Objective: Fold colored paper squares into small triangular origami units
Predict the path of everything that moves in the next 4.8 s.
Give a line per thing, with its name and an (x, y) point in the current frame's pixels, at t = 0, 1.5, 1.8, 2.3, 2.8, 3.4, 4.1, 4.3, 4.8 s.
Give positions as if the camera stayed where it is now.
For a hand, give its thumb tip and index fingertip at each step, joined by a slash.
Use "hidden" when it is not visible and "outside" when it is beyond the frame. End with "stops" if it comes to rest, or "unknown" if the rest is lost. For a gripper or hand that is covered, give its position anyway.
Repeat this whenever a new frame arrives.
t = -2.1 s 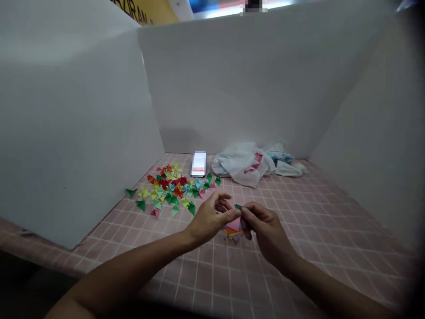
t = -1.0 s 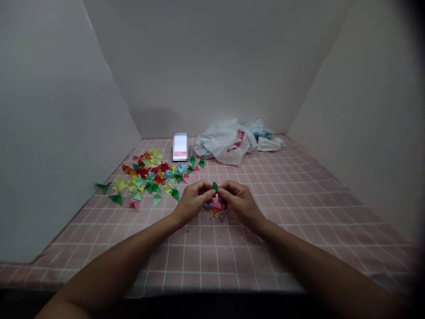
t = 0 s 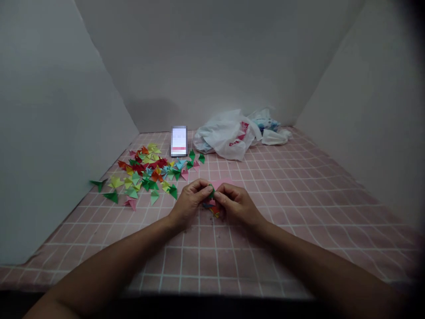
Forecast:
green paper origami unit: (212, 191) (216, 192) (215, 192) (215, 196) (216, 200) (216, 200) stops
left hand: (215, 187)/(210, 191) (214, 191)/(213, 193) stops

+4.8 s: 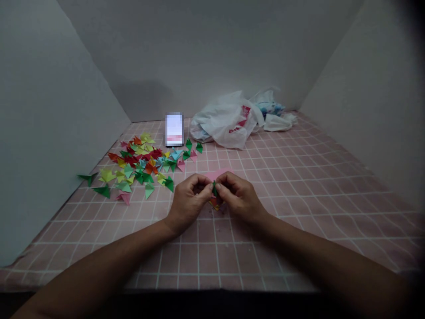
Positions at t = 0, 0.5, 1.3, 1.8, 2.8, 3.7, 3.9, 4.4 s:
green paper origami unit: (214, 189) (212, 188) (214, 186) (213, 186) (215, 184) (216, 179) (215, 179) (214, 182)
right hand: (215, 186)/(216, 191) (213, 189)/(216, 193) (214, 187)/(217, 189) (216, 183)/(215, 186) (214, 185)/(217, 190) (217, 181)/(219, 180) (216, 184)/(217, 183) (220, 186)/(218, 187)

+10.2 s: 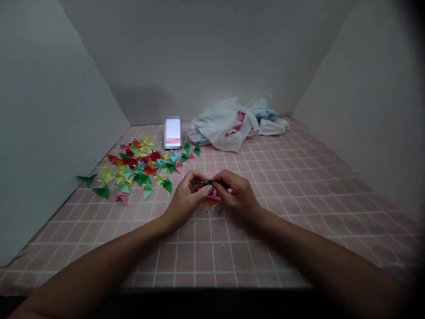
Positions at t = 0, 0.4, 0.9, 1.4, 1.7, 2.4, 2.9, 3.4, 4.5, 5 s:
left hand: (215, 187)/(205, 182) (211, 184)/(205, 182) (213, 183)/(203, 180) (208, 183)/(209, 182) (207, 183)/(209, 184) (204, 182)/(206, 185) (212, 189)/(213, 190) (212, 187)/(204, 180) (212, 189)/(206, 181) (211, 188)/(206, 183)
right hand: (214, 183)/(212, 189) (215, 184)/(212, 188) (214, 182)/(213, 186) (211, 182)/(213, 187) (210, 182)/(214, 188) (209, 183)/(211, 187) (217, 174)/(219, 180) (214, 181)/(214, 184) (212, 182)/(213, 185) (213, 185)/(212, 186)

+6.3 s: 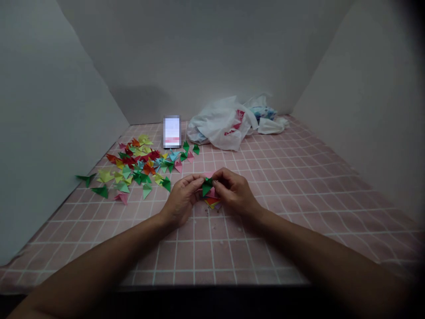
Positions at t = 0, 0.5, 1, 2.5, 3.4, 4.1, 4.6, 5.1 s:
left hand: (208, 179)/(209, 180) (211, 186)/(206, 181) (212, 188)/(208, 180) (208, 183)/(208, 182) (207, 182)/(204, 188) (204, 182)/(199, 190) (199, 174)/(197, 184) (206, 180)/(204, 188)
right hand: (214, 183)/(212, 185) (211, 181)/(213, 186) (212, 180)/(214, 184) (213, 183)/(209, 186) (213, 187)/(209, 193) stops

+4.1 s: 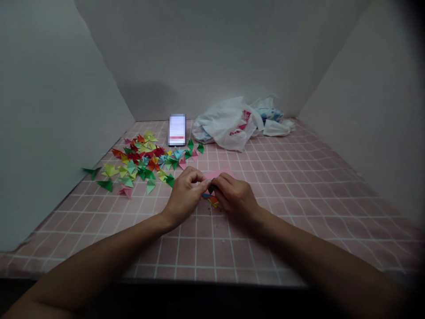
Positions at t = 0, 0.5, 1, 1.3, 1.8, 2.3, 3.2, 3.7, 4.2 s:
green paper origami unit: (211, 188) (211, 185) (211, 185) (211, 183) (207, 161) (196, 159) (192, 163) stops
left hand: (209, 180)/(204, 187) (204, 172)/(202, 181) (211, 178)/(209, 186) (207, 173)/(204, 181) (209, 179)/(209, 186) (214, 185)/(212, 193) (205, 180)/(208, 182) (222, 203)/(230, 192) (228, 210)/(238, 208)
right hand: (216, 185)/(214, 192) (218, 184)/(215, 191) (218, 184)/(215, 191) (220, 182)/(215, 187) (215, 158)/(213, 162) (201, 157)/(198, 160) (206, 156)/(206, 163) (206, 210)/(199, 216) (200, 209)/(200, 192)

